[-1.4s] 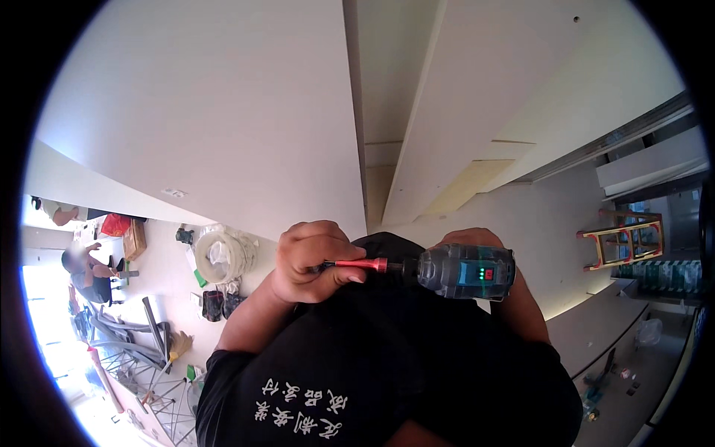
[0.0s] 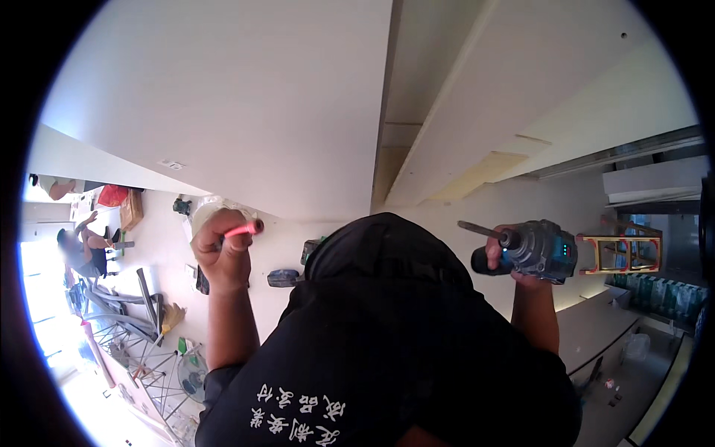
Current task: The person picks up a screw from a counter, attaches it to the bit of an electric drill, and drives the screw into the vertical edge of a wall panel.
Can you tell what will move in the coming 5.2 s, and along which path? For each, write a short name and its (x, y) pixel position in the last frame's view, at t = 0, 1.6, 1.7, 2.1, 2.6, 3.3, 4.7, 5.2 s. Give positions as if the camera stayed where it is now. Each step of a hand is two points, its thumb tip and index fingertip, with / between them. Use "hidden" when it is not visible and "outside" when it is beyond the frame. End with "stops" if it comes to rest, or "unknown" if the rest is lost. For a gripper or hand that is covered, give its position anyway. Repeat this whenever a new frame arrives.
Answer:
blue cordless impact driver: (534, 250) (481, 262) (481, 261) (487, 260) (492, 259) (515, 252) (560, 257) (518, 317)
red magnetic bit sleeve: (244, 229) (376, 254) (376, 254) (382, 251) (389, 250) (411, 237) (492, 221) (454, 259)
handful of connector screws: hidden (330, 261) (330, 261) (344, 256) (351, 252) (380, 241) (475, 216) (411, 248)
metal connector screw: hidden hidden hidden hidden hidden hidden (484, 213) (434, 251)
left hand: (245, 237)/(252, 228) (379, 269)/(380, 246) (379, 268)/(380, 246) (385, 266)/(385, 246) (392, 269)/(388, 243) (420, 275)/(405, 207) (492, 239)/(500, 207) (428, 268)/(445, 228)
right hand: (513, 263)/(494, 244) (454, 272)/(443, 243) (454, 270)/(443, 242) (469, 276)/(457, 243) (475, 281)/(466, 245) (496, 271)/(488, 231) (548, 286)/(544, 244) (513, 343)/(499, 302)

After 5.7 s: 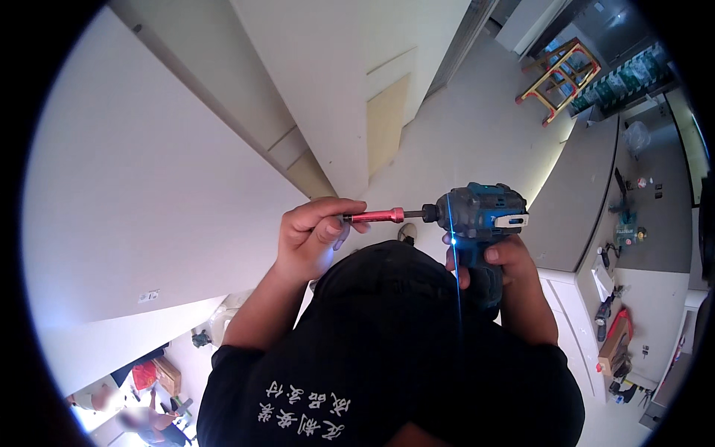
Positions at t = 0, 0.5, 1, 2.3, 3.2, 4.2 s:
blue cordless impact driver: (480, 221) (482, 210) (483, 194) (415, 153) (216, 70) (201, 82)
red magnetic bit sleeve: (377, 216) (373, 200) (381, 125) (275, 106) (117, 59) (114, 56)
metal connector screw: (345, 218) (333, 204) (336, 113) (232, 98) (113, 56) (110, 52)
left hand: (334, 224)/(359, 205) (298, 201)/(323, 188) (222, 227)/(232, 235) (132, 305)/(140, 307) (132, 303)/(136, 301) (131, 304)/(135, 300)
right hand: (491, 252)/(452, 222) (490, 249)/(449, 210) (468, 233)/(444, 175) (398, 195)/(383, 134) (239, 122)/(214, 44) (230, 116)/(191, 41)

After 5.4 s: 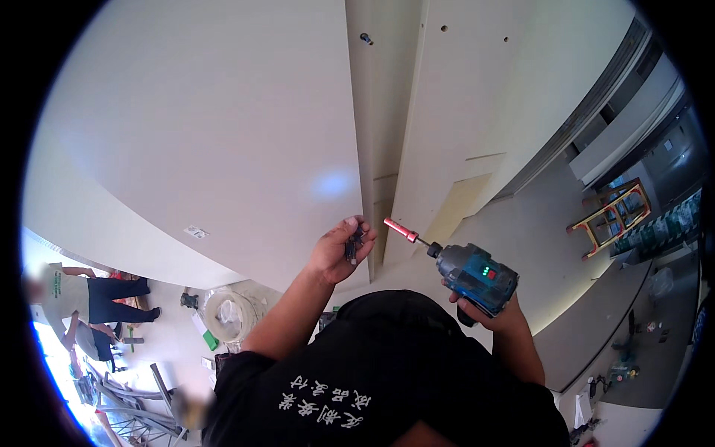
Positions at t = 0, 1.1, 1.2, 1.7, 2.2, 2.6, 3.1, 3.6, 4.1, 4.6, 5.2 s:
blue cordless impact driver: (476, 278) (474, 230) (508, 182) hidden hidden hidden hidden hidden hidden hidden hidden
red magnetic bit sleeve: (401, 230) (382, 203) (390, 140) hidden hidden hidden hidden hidden hidden hidden hidden
handful of connector screws: (354, 242) (349, 222) hidden hidden hidden hidden hidden hidden hidden hidden hidden
metal connector screw: hidden (357, 184) (358, 130) hidden hidden hidden hidden hidden hidden hidden hidden
left hand: (351, 221)/(360, 221) (348, 188)/(363, 196) (326, 167)/(349, 166) (274, 180)/(276, 177) (277, 181)/(281, 184) (282, 176)/(287, 174) (285, 170)/(288, 164) (282, 177)/(284, 175) (278, 190)/(279, 184) (298, 185)/(298, 183) (295, 174)/(297, 179)
right hand: (455, 302)/(460, 284) (465, 270)/(454, 219) (497, 227)/(483, 160) unknown

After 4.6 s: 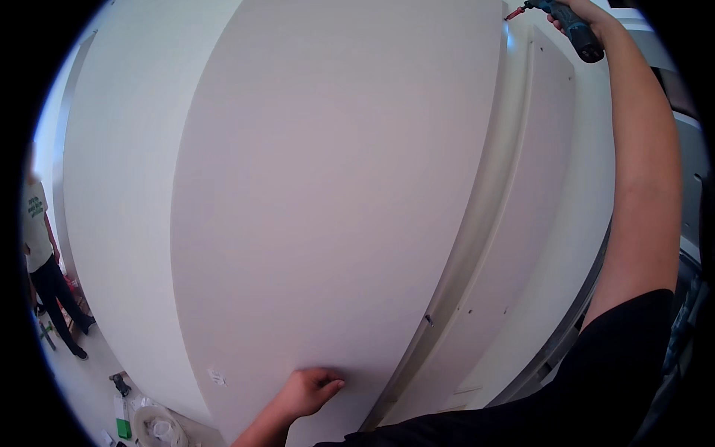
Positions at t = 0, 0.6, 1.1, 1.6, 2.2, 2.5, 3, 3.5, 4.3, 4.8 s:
blue cordless impact driver: (572, 25) (574, 28) (627, 76) (491, 426) outside outside outside outside outside outside
red magnetic bit sleeve: (515, 12) (516, 13) (519, 225) (443, 413) outside outside outside outside (364, 444) (361, 446)
metal connector screw: hidden hidden hidden hidden hidden outside outside outside (361, 436) (359, 438)
left hand: (341, 384)/(338, 382) (339, 375)/(335, 379) (334, 373)/(332, 377) (289, 438)/(296, 437) outside outside outside outside (350, 443)/(353, 437) (351, 443)/(354, 439)
right hand: outside/(546, 3) outside/(550, 7) (625, 51)/(608, 48) (503, 428)/(479, 422) outside outside outside outside outside outside

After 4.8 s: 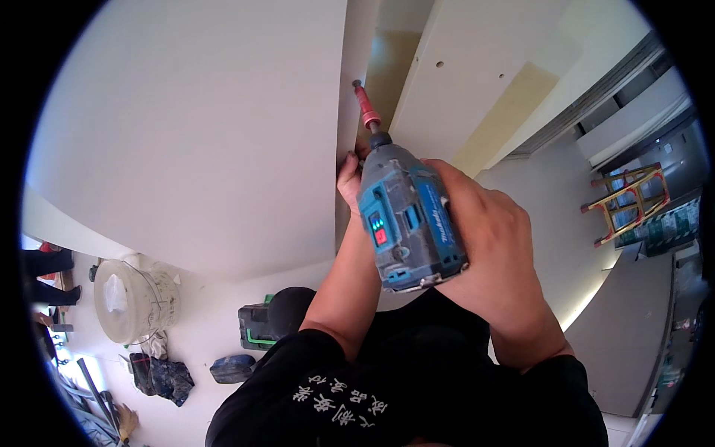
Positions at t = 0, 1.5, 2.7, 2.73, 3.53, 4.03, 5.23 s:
blue cordless impact driver: (408, 218) (460, 292) (385, 287) (385, 287) (376, 290) (374, 293) (413, 301)
red magnetic bit sleeve: (366, 107) (413, 252) (366, 261) (365, 261) (363, 259) (362, 261) (415, 261)
metal connector screw: (356, 85) (373, 69) stops
metal connector screw: hidden (400, 240) (362, 251) (361, 251) (360, 250) (359, 250) hidden
left hand: (349, 154)/(355, 140) (392, 231)/(400, 231) (367, 193)/(359, 180) (367, 198)/(359, 183) (375, 205)/(371, 190) (374, 198)/(371, 189) (376, 291)/(367, 290)
right hand: (419, 239)/(428, 166) (449, 314)/(450, 283) (398, 287)/(388, 277) (396, 286)/(387, 277) (385, 289)/(380, 280) (386, 295)/(379, 283) (418, 308)/(417, 286)

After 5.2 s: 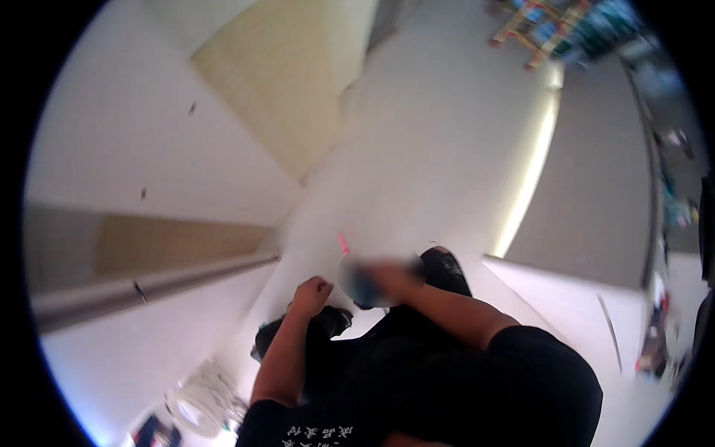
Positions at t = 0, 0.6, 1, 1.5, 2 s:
blue cordless impact driver: (366, 284) (483, 337) (613, 324) (635, 294) (644, 287)
red magnetic bit sleeve: (344, 244) (497, 251) (640, 266) (651, 260) (658, 252)
left hand: (333, 289)/(326, 289) (328, 333)/(327, 340) (292, 337)/(287, 330) (486, 327)/(474, 321) (609, 295)/(603, 292)
right hand: (376, 286)/(361, 268) (487, 347)/(492, 309) (607, 333)/(625, 307) (628, 316)/(642, 287) (641, 303)/(652, 280)

